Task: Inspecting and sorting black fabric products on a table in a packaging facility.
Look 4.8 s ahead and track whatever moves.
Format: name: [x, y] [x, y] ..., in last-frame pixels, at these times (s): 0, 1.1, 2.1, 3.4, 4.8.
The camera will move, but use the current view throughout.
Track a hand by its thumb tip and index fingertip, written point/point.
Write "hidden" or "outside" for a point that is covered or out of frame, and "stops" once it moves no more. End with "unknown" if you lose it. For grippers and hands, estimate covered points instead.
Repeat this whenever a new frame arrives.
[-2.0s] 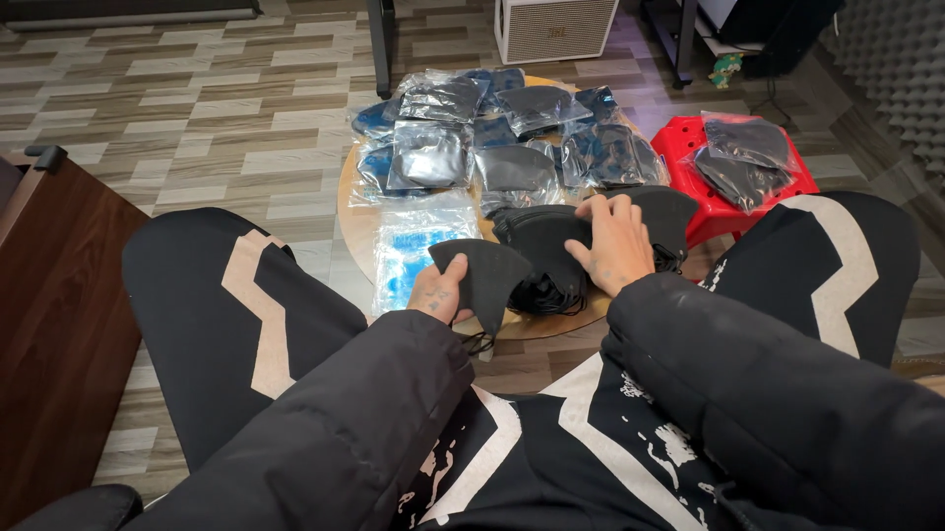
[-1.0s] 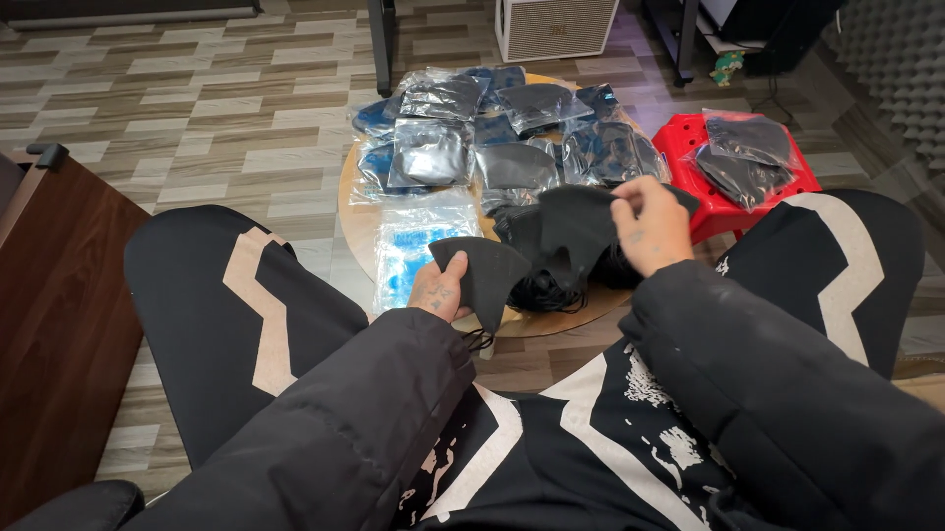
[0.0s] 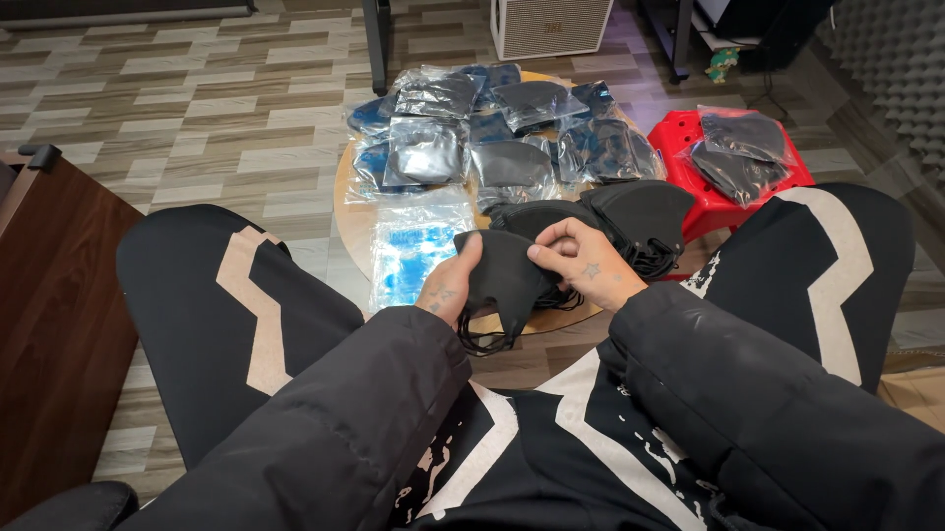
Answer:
black fabric mask: [532, 217] [532, 217] [532, 217] [494, 268] hidden
left hand: [487, 229]/[480, 250] [477, 243]/[467, 259] [477, 249]/[459, 260] [484, 246]/[476, 250] [448, 212]/[474, 212]
right hand: [531, 256]/[539, 247] [538, 234]/[537, 240] [578, 235]/[591, 216] [528, 253]/[529, 246] [528, 239]/[519, 256]

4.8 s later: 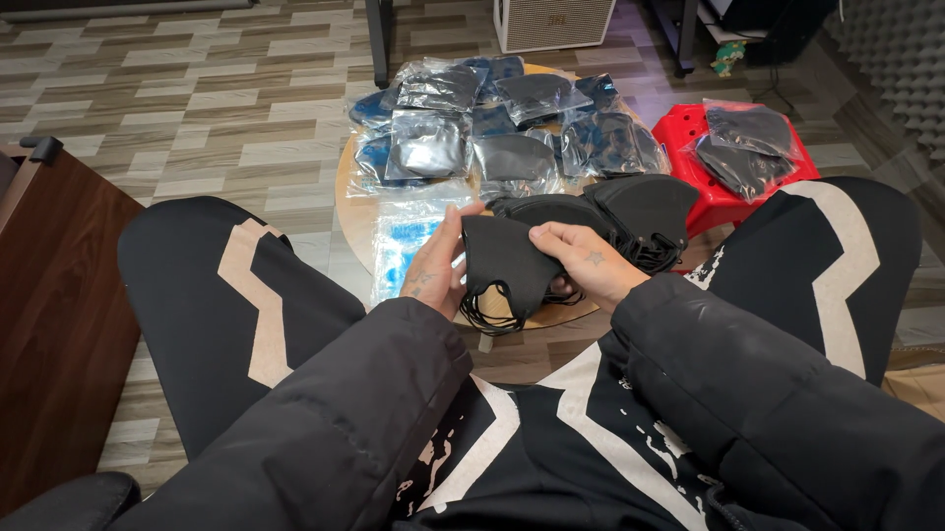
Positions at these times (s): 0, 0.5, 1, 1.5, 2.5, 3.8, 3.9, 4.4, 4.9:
stack of black fabric masks: [508, 261] [475, 260] [488, 265] [487, 259] [505, 264] [486, 258] stops
black fabric mask: [542, 211] [542, 211] [542, 211] [563, 215] [509, 252] hidden hidden hidden hidden
black fabric mask: hidden hidden hidden hidden [542, 222] [542, 222] [542, 222] [542, 222] [565, 211]
left hand: [452, 207]/[478, 206] [453, 241]/[440, 251] [468, 243]/[454, 252] [466, 240]/[452, 249] [474, 204]/[488, 234] [464, 239]/[459, 251] stops
right hand: [533, 234]/[523, 251] [567, 239]/[570, 232] [581, 237]/[598, 210] [602, 191]/[602, 186] [540, 241]/[545, 239] [555, 228]/[559, 223] [568, 234]/[576, 215] [580, 232]/[597, 205] [601, 200]/[600, 190]

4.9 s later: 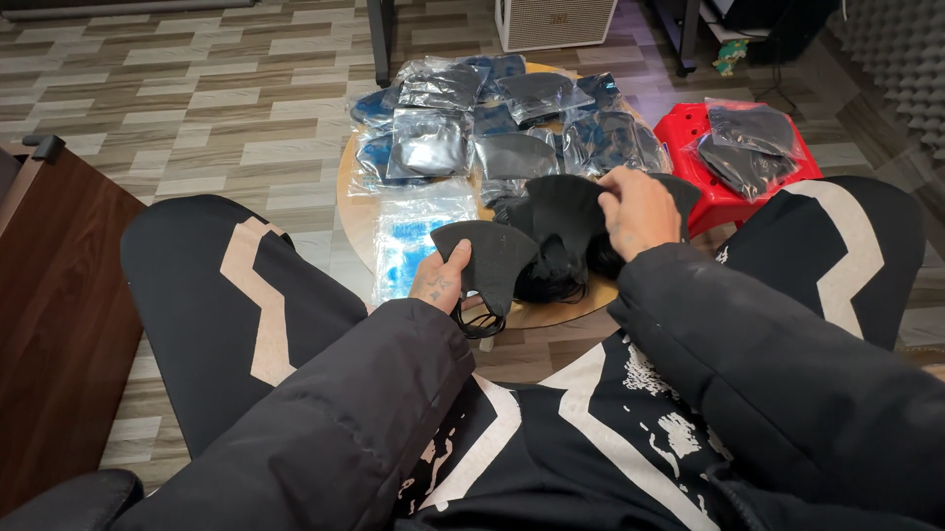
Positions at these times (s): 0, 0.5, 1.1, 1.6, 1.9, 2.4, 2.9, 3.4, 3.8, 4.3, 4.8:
stack of black fabric masks: [492, 258] [479, 262] [508, 264] [512, 258] [513, 260] [491, 260] [488, 260] [489, 259] [480, 254] [497, 268] [513, 265]
black fabric mask: [567, 211] [524, 252] [516, 257] hidden hidden hidden hidden hidden hidden hidden hidden
black fabric mask: hidden hidden [544, 212] [544, 212] [544, 212] [544, 212] [544, 212] [550, 224] [564, 243] [511, 258] [522, 260]
left hand: [469, 245]/[453, 252] [474, 234]/[461, 241] [468, 213]/[486, 239] [458, 208]/[477, 200] [461, 212]/[484, 208] [467, 240]/[457, 255] [471, 241]/[453, 251] [463, 245]/[447, 252] [464, 235]/[449, 241] [496, 237]/[488, 241] [511, 228]/[498, 244]
right hand: [603, 200]/[602, 190] [558, 233]/[547, 224] [542, 240]/[550, 238] [538, 229]/[532, 254] [534, 230]/[527, 255] [548, 224]/[549, 230] [574, 241]/[590, 204] [585, 215]/[592, 206] [586, 209]/[580, 208] [538, 240]/[545, 240] [533, 233]/[534, 251]

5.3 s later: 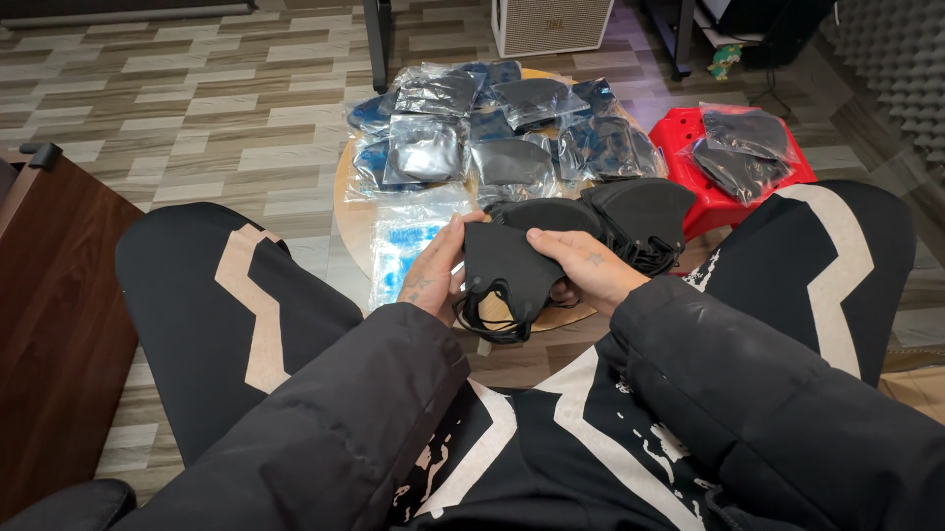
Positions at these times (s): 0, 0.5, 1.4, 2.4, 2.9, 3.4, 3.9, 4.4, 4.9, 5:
stack of black fabric masks: [508, 268] [496, 267] [488, 268] [476, 261] [494, 273] [508, 269] [510, 261] [512, 269] [487, 262] [488, 263]
black fabric mask: [542, 214] [542, 214] [554, 225] [538, 246] [502, 265] [510, 268] hidden hidden hidden hidden
left hand: [457, 217]/[476, 214] [475, 242]/[469, 258] [466, 247]/[451, 257] [461, 240]/[447, 247] [470, 230]/[467, 246] [478, 234]/[479, 246] [457, 215]/[483, 209] [508, 243]/[505, 255] [467, 250]/[455, 258] [473, 250]/[458, 257]
right hand: [530, 237]/[519, 259] [538, 223]/[541, 229] [585, 226]/[597, 206] [565, 227]/[564, 216] [533, 249]/[536, 249] [529, 233]/[525, 258] [531, 223]/[519, 248] [524, 220]/[517, 243] [558, 236]/[573, 207] [560, 241]/[577, 199]

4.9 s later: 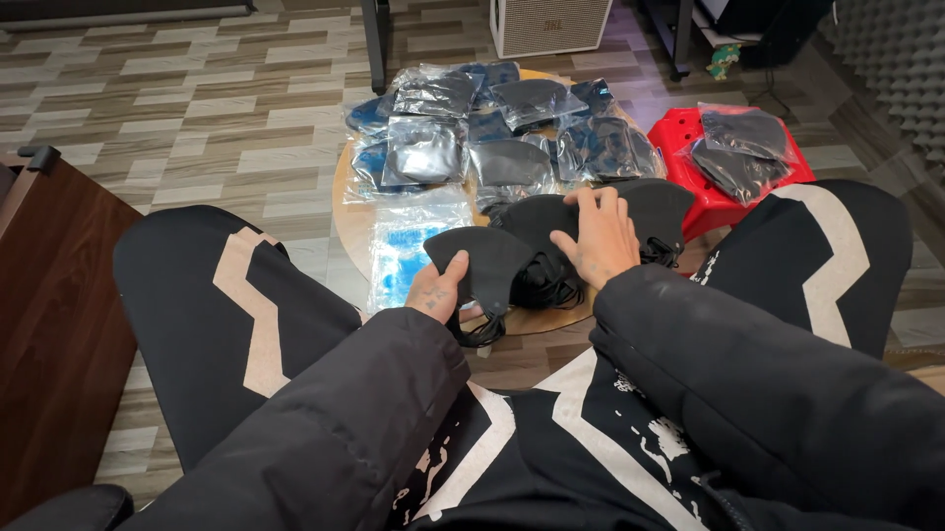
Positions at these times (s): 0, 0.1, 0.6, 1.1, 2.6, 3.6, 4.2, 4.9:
stack of black fabric masks: [486, 264] [488, 265] [487, 267] [470, 254] [506, 266] [508, 267] [477, 263] [479, 264]
black fabric mask: [540, 226] [540, 226] [544, 227] [567, 251] hidden hidden hidden hidden
left hand: [467, 252]/[454, 260] [472, 252]/[457, 259] [471, 253]/[455, 261] [452, 244]/[437, 251] [456, 216]/[482, 211] [490, 231]/[497, 248] [453, 250]/[441, 258] [439, 261]/[426, 269]
right hand: [557, 237]/[572, 208] [559, 242]/[576, 200] [574, 222]/[592, 206] [605, 216]/[602, 218] [526, 233]/[517, 253] [515, 222]/[518, 243] [562, 245]/[584, 208] [586, 204]/[595, 192]

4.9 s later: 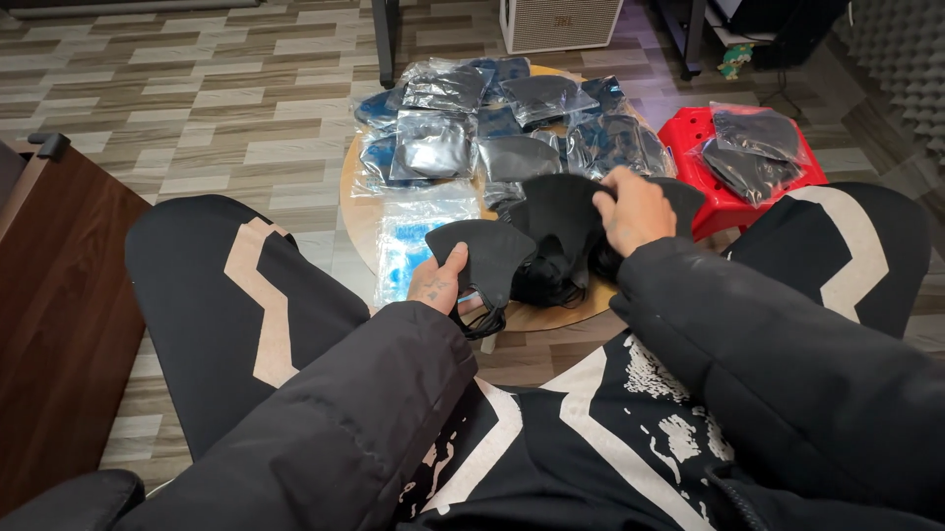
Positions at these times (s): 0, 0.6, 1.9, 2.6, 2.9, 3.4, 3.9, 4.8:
stack of black fabric masks: [487, 258] [483, 272] [514, 251] [509, 254] [491, 255] [493, 256] [493, 254] [504, 268]
black fabric mask: [564, 211] [511, 255] hidden hidden hidden hidden hidden hidden
black fabric mask: hidden hidden hidden hidden [546, 224] [546, 224] [568, 201] [514, 257]
left hand: [447, 255]/[433, 263] [470, 237]/[462, 237] [462, 206]/[484, 195] [500, 236]/[496, 248] [470, 241]/[459, 250] [473, 242]/[459, 250] [474, 240]/[459, 248] [493, 238]/[479, 241]
right hand: [597, 200]/[605, 189] [543, 240]/[536, 242] [533, 220]/[533, 248] [522, 217]/[527, 239] [558, 236]/[567, 223] [578, 233]/[598, 209] [605, 190]/[606, 180] [547, 243]/[550, 235]

